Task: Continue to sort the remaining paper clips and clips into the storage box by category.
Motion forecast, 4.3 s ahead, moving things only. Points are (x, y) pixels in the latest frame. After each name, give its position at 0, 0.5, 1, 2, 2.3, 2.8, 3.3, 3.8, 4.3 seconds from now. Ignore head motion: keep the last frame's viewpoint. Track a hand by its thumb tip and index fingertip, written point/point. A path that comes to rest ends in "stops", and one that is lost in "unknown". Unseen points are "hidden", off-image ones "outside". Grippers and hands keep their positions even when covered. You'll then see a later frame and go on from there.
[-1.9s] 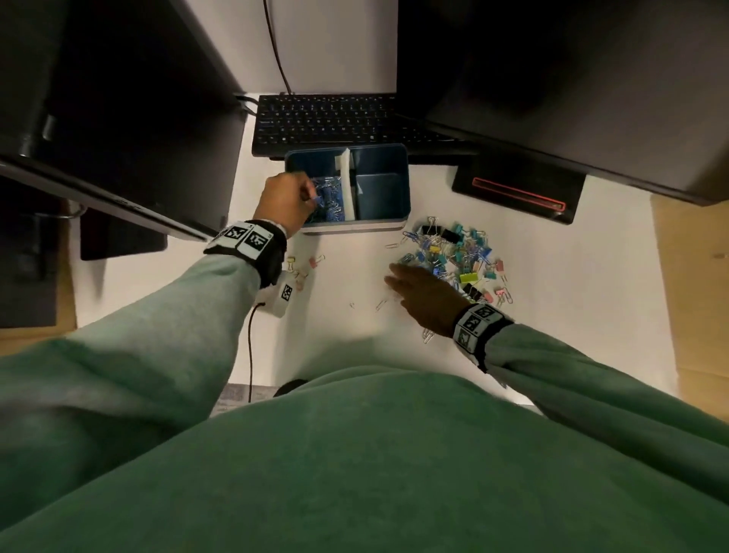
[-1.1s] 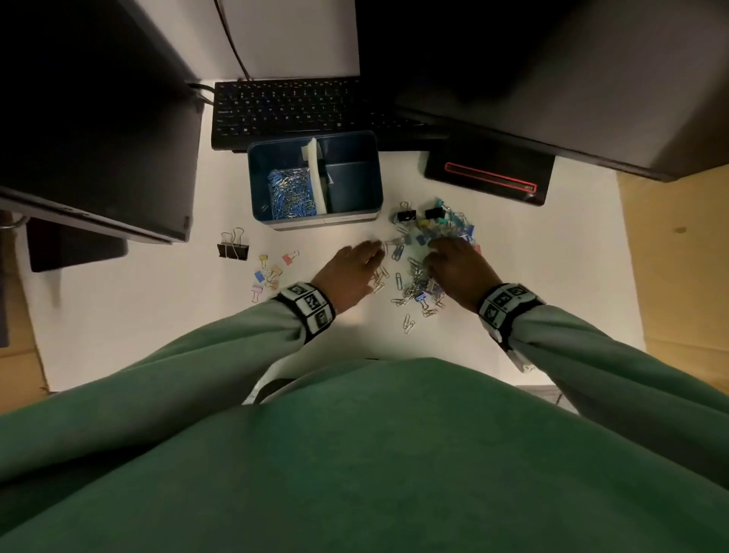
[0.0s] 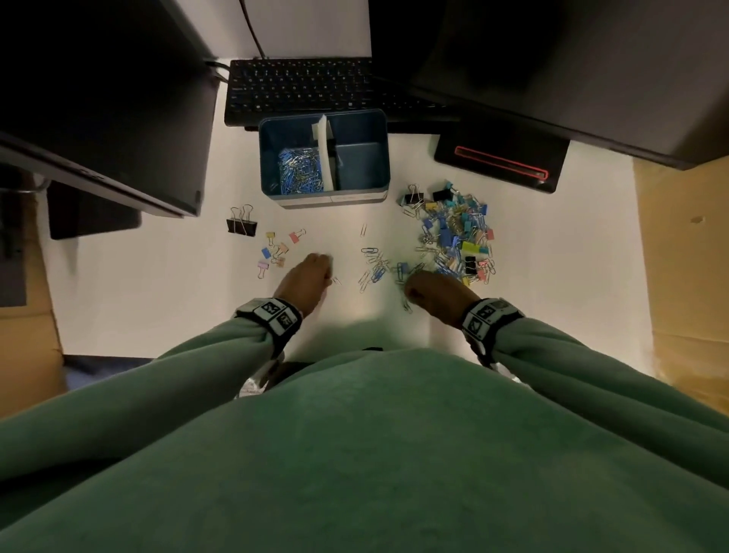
left hand: (322, 279)/(325, 278) (381, 281)/(374, 231) (371, 299)/(374, 250) (351, 265)/(349, 262) (284, 180)/(287, 176) (345, 301)/(359, 264) (352, 282)/(347, 271) (301, 198)/(302, 202) (325, 297)/(330, 284)
right hand: (413, 296)/(412, 300) (402, 260)/(399, 251) (412, 264)/(409, 255) (391, 260)/(390, 257) (319, 173)/(317, 173) (415, 315)/(401, 274) (377, 281)/(370, 275) (336, 204)/(335, 207) (395, 295)/(398, 277)

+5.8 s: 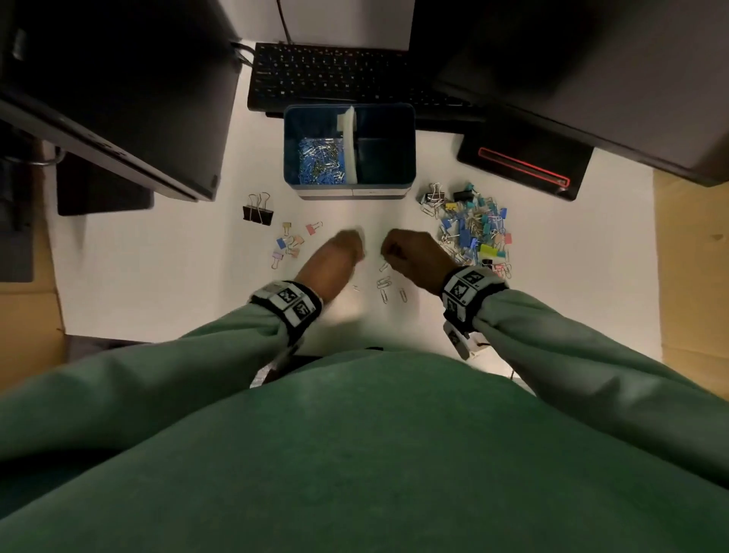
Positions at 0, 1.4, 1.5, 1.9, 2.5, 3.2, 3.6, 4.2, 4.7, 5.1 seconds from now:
large blue binder clip: (465, 239) (465, 239) (465, 239) (465, 239) (465, 239) (465, 237) (464, 236) (445, 233) (419, 219) (396, 215)
left hand: (352, 254)/(358, 258) (380, 263)/(379, 265) (386, 268)/(384, 264) (382, 269)/(380, 265) (376, 267)/(373, 264) (338, 181)/(344, 178) (409, 267)/(417, 247) (423, 234)/(424, 228) (399, 225)/(396, 231) (400, 260)/(396, 240)
right hand: (390, 256)/(388, 255) (393, 293)/(390, 283) (407, 292)/(395, 283) (411, 304)/(411, 281) (408, 290)/(408, 286) (395, 172)/(388, 170) (487, 266)/(476, 252) (480, 263)/(479, 266) (472, 281)/(468, 270) (491, 257)/(497, 261)

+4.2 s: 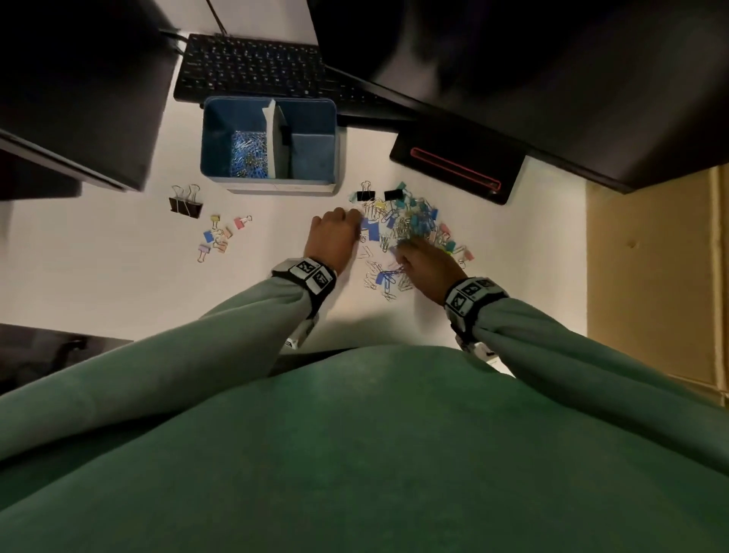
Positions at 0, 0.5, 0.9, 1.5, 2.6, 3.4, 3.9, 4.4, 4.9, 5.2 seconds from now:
large blue binder clip: (372, 231) (347, 217) (325, 212) stops
left hand: (349, 231)/(352, 226) (324, 222)/(323, 228) (326, 257)/(323, 237) (326, 276)/(325, 250) (318, 261)/(313, 259) (326, 264)/(329, 236) (323, 253)/(328, 247) (338, 256)/(339, 247) (300, 223)/(306, 225) (223, 135)/(234, 137)
right hand: (404, 263)/(404, 266) (398, 282)/(395, 271) (416, 257)/(421, 261) (391, 250)/(385, 239) (371, 257)/(372, 254) (358, 266)/(359, 240) (360, 254)/(361, 252) (370, 260)/(369, 261) (349, 256)/(350, 256) (260, 154)/(260, 163)

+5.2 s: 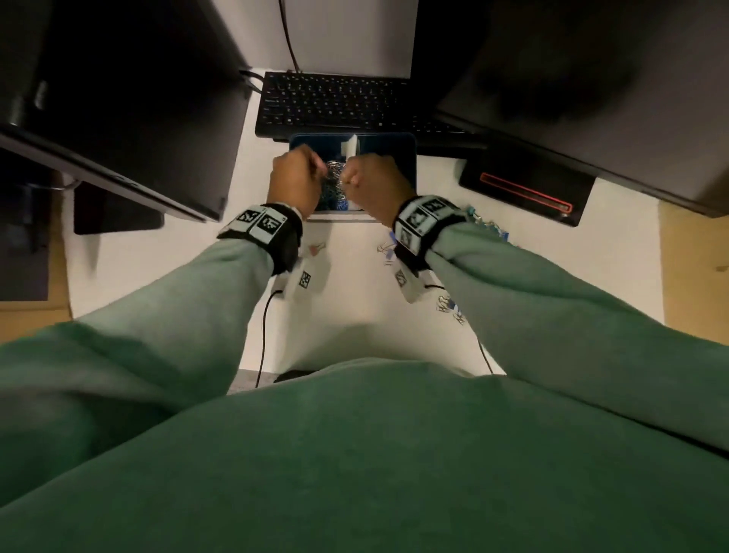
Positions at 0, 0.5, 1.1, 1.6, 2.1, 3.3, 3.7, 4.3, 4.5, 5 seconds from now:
small blue binder clip: hidden hidden hidden (412, 292) hidden (369, 283) stops
left hand: (312, 172)/(321, 173) (414, 304)/(410, 291) (452, 307)/(451, 295) (414, 300)/(413, 285) (384, 293)/(389, 269) (440, 295)/(437, 286) (433, 321)/(426, 293) (434, 299)/(434, 299) (423, 296)/(425, 299) (317, 185)/(317, 177)
right hand: (351, 190)/(351, 198) (463, 312)/(462, 290) (479, 328)/(479, 304) (493, 316)/(492, 315) (444, 296)/(432, 269) (463, 324)/(456, 295) (466, 316)/(467, 289) (466, 296)/(466, 294) (467, 291)/(466, 291) (349, 189)/(347, 193)

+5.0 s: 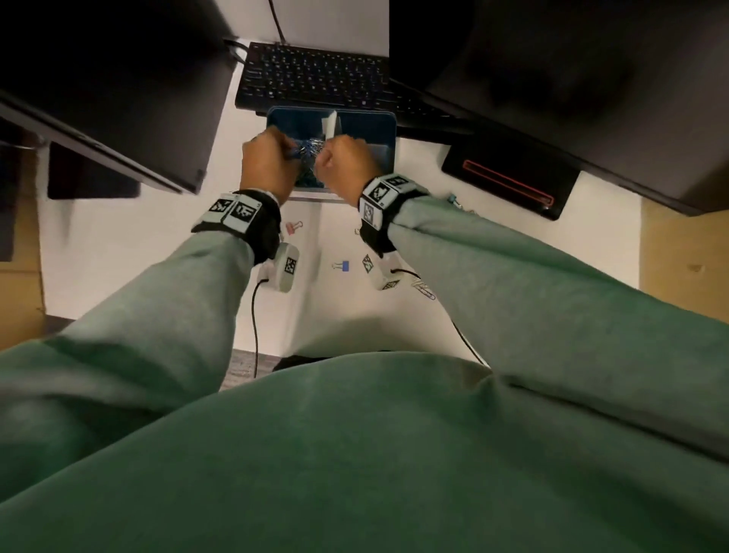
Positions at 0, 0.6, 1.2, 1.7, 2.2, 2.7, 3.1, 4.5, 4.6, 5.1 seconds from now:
black binder clip: (417, 203) (419, 200) (400, 201) stops
black binder clip: (445, 207) (445, 207) (445, 207) (445, 207) (445, 207) (445, 207) (456, 214) (462, 219) stops
small yellow binder clip: hidden hidden (417, 251) (415, 256) (408, 256) hidden hidden (365, 252) stops
left hand: (292, 160)/(293, 151) (410, 236)/(429, 214) (407, 261)/(411, 245) (404, 247)/(407, 252) (404, 257)/(405, 250) (394, 245)/(389, 218) (377, 259)/(374, 238) (397, 270)/(398, 272) (396, 274)/(397, 274) (293, 166)/(297, 162)
right hand: (323, 165)/(321, 170) (467, 258)/(460, 240) (482, 253)/(481, 235) (443, 254)/(435, 250) (463, 247)/(456, 241) (451, 256)/(420, 233) (452, 252)/(428, 224) (439, 265)/(437, 267) (440, 265)/(437, 265) (321, 179)/(317, 177)

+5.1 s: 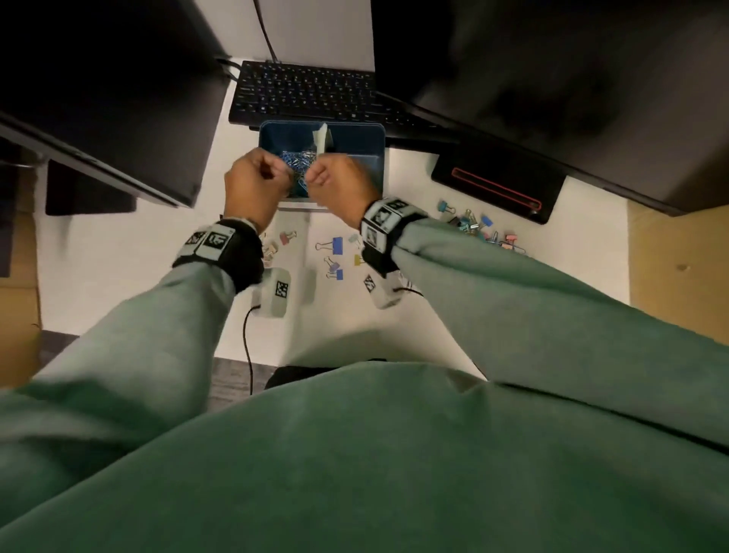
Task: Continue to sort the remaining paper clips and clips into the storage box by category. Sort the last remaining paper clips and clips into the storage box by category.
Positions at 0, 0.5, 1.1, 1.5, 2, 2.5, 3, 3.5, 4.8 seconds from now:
black binder clip: (452, 225) (453, 226) (475, 209) stops
left hand: (285, 178)/(289, 174) (293, 236)/(284, 224) (309, 253)/(293, 222) (327, 269)/(323, 242) (370, 309)/(379, 280) (400, 291)/(413, 262) (407, 273)/(403, 269) (337, 186)/(337, 188) (460, 262)/(482, 237)
right hand: (313, 189)/(309, 188) (451, 254)/(440, 247) (462, 267)/(454, 237) (455, 269)/(436, 234) (442, 286)/(417, 267) (438, 294)/(431, 264) (435, 275)/(430, 271) (385, 227)/(388, 228) (485, 264)/(491, 251)

